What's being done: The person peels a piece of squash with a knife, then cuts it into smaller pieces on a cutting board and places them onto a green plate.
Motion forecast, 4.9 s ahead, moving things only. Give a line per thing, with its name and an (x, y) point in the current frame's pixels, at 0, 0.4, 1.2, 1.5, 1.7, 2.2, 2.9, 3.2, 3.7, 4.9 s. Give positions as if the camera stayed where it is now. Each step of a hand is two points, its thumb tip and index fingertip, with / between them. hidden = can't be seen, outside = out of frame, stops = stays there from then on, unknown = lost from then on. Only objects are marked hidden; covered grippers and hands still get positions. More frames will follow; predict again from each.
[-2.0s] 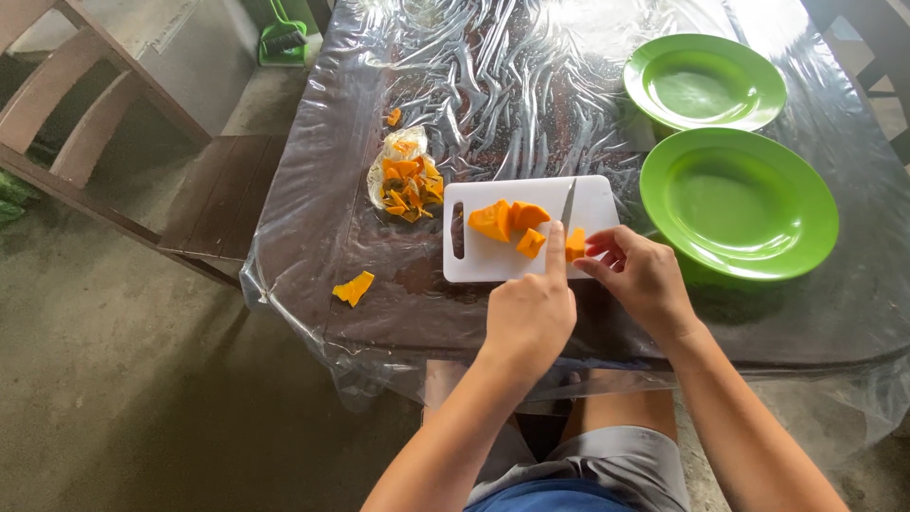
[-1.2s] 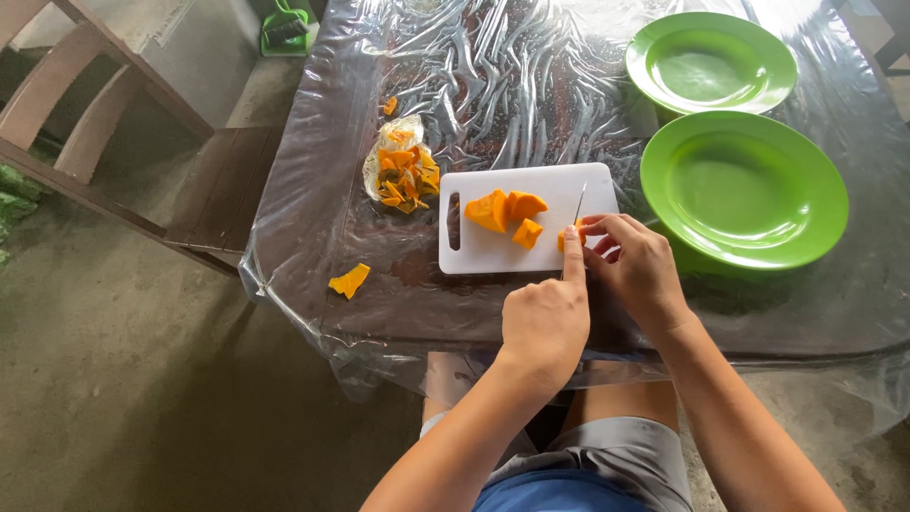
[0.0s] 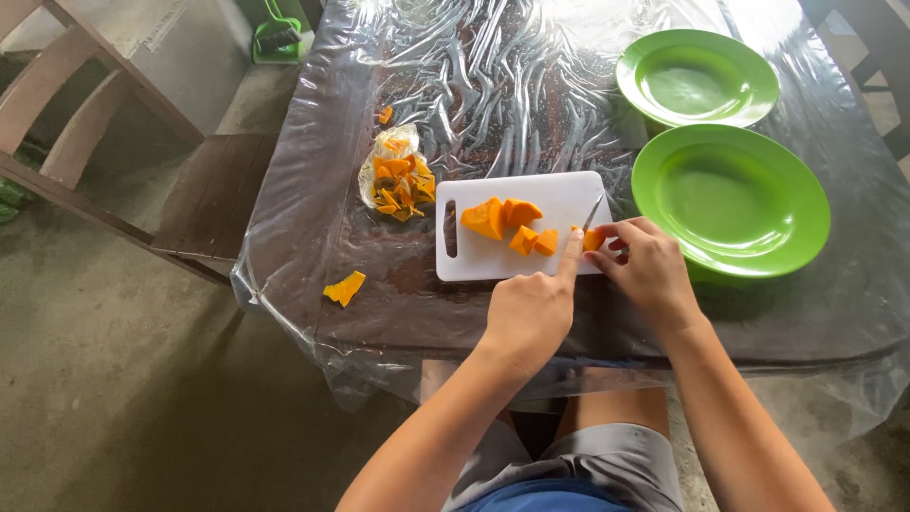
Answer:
steel kitchen knife: (584, 230) (592, 233) (531, 226) (583, 205) (620, 199) (532, 199) (531, 216) (510, 201) (506, 217) (560, 241)
orange squash slice: (591, 240) (590, 236) (586, 233) (616, 226) (710, 194) (736, 228) stops
small orange squash cube: (523, 240) (523, 240) (523, 240) (523, 240) (523, 240) (523, 240) (692, 206) (716, 215) stops
orange squash wedge: (508, 213) (508, 213) (508, 213) (508, 213) (508, 213) (508, 213) (508, 213) (508, 213) (558, 246) (586, 241)
left hand: (556, 290)/(565, 229) (569, 296)/(577, 237) (530, 248)/(521, 192) (587, 230)/(568, 175) (621, 230)/(601, 174) (530, 209)/(513, 162) (538, 236)/(514, 188) (513, 217)/(490, 175) (507, 247)/(486, 194) (547, 268)/(544, 220)
right hand: (590, 254)/(599, 229) (596, 252)/(602, 231) (571, 245)/(569, 221) (602, 235)/(603, 214) (694, 205)/(702, 190) (584, 258)/(584, 229) (676, 223)/(668, 196) (560, 253)/(566, 221) (566, 261)/(568, 217) (598, 250)/(577, 216)

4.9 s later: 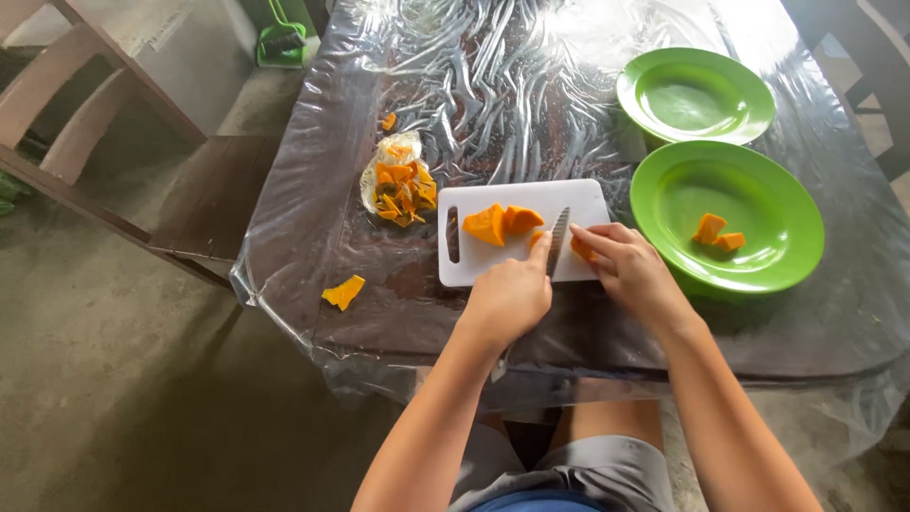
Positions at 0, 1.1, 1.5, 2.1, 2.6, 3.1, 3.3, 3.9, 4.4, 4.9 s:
steel kitchen knife: (555, 249) (547, 234) (582, 240) (592, 231) (583, 223) (495, 238) (493, 240) (514, 225) (661, 207) (601, 196)
orange squash wedge: (580, 246) (578, 245) (593, 256) (597, 243) (589, 242) (544, 245) (529, 250) (541, 250) (701, 215) (737, 258)
left hand: (541, 275)/(540, 227) (541, 275)/(531, 221) (566, 304)/(563, 238) (567, 305)/(575, 240) (569, 265)/(570, 216) (498, 253)/(488, 207) (495, 256)/(482, 209) (520, 245)/(497, 199) (655, 234)/(643, 180) (602, 223)/(582, 169)
right hand: (591, 259)/(571, 225) (586, 259)/(572, 242) (593, 263)/(597, 243) (596, 257)/(600, 239) (591, 259)/(595, 239) (535, 268)/(533, 228) (523, 264)/(520, 236) (539, 264)/(532, 231) (702, 221)/(699, 200) (619, 224)/(629, 201)

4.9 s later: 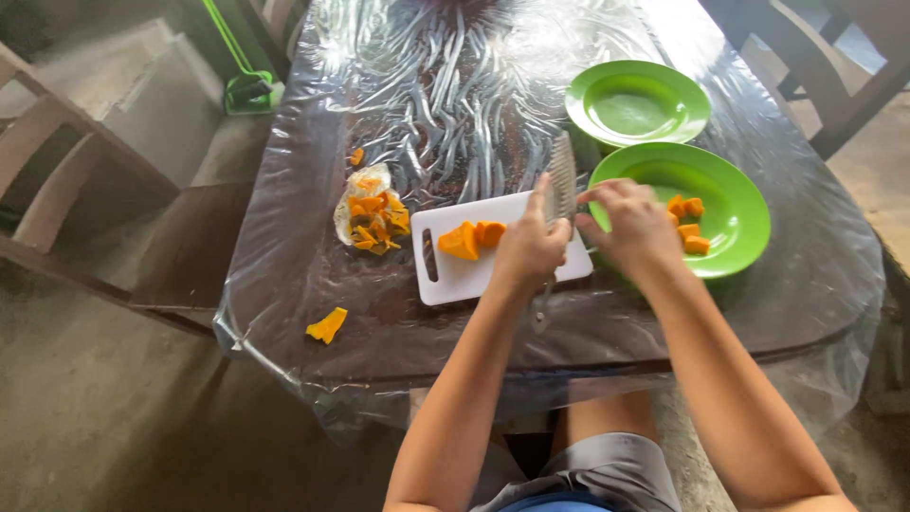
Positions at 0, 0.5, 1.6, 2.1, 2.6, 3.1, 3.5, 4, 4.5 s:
steel kitchen knife: (560, 196) (468, 220) (494, 245) (539, 231) (535, 234) (496, 248) (527, 254) (527, 244) (537, 235)
orange squash wedge: (491, 233) (491, 240) (522, 251) (527, 245) (544, 253) (552, 254) (537, 255) (537, 242) (546, 242)
left hand: (564, 222)/(539, 173) (474, 239)/(445, 197) (493, 279)/(476, 223) (531, 303)/(528, 242) (533, 281)/(527, 234) (494, 280)/(477, 227) (524, 297)/(507, 241) (533, 289)/(509, 240) (539, 275)/(520, 233)
right hand: (582, 221)/(588, 199) (491, 259)/(495, 227) (528, 265)/(533, 237) (540, 257)/(541, 241) (541, 263)/(545, 246) (550, 263)/(547, 232) (546, 267)/(545, 233) (543, 255)/(545, 239) (546, 250)/(550, 238)

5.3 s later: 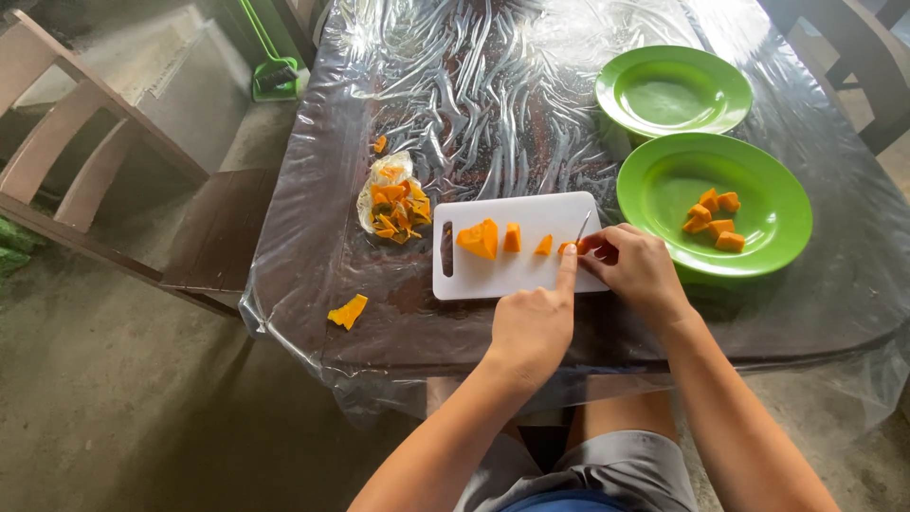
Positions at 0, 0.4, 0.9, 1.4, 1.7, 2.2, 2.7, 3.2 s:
steel kitchen knife: (579, 238) (580, 232) (575, 234) (575, 232) (522, 256) (514, 249) (525, 256) (616, 207)
orange squash wedge: (573, 249) (579, 247) (575, 251) (581, 243) (563, 258) (545, 257) (547, 263) (627, 217)
left hand: (553, 306)/(561, 245) (556, 304)/(564, 244) (566, 286)/(565, 237) (564, 280)/(561, 232) (523, 285)/(508, 234) (514, 284)/(498, 232) (524, 298)/(513, 253) (606, 247)/(602, 188)
right hand: (582, 259)/(587, 245) (579, 261)/(588, 245) (572, 260)/(578, 242) (582, 257)/(590, 237) (555, 280)/(552, 233) (545, 268)/(542, 249) (542, 283)/(531, 240) (621, 232)/(622, 200)

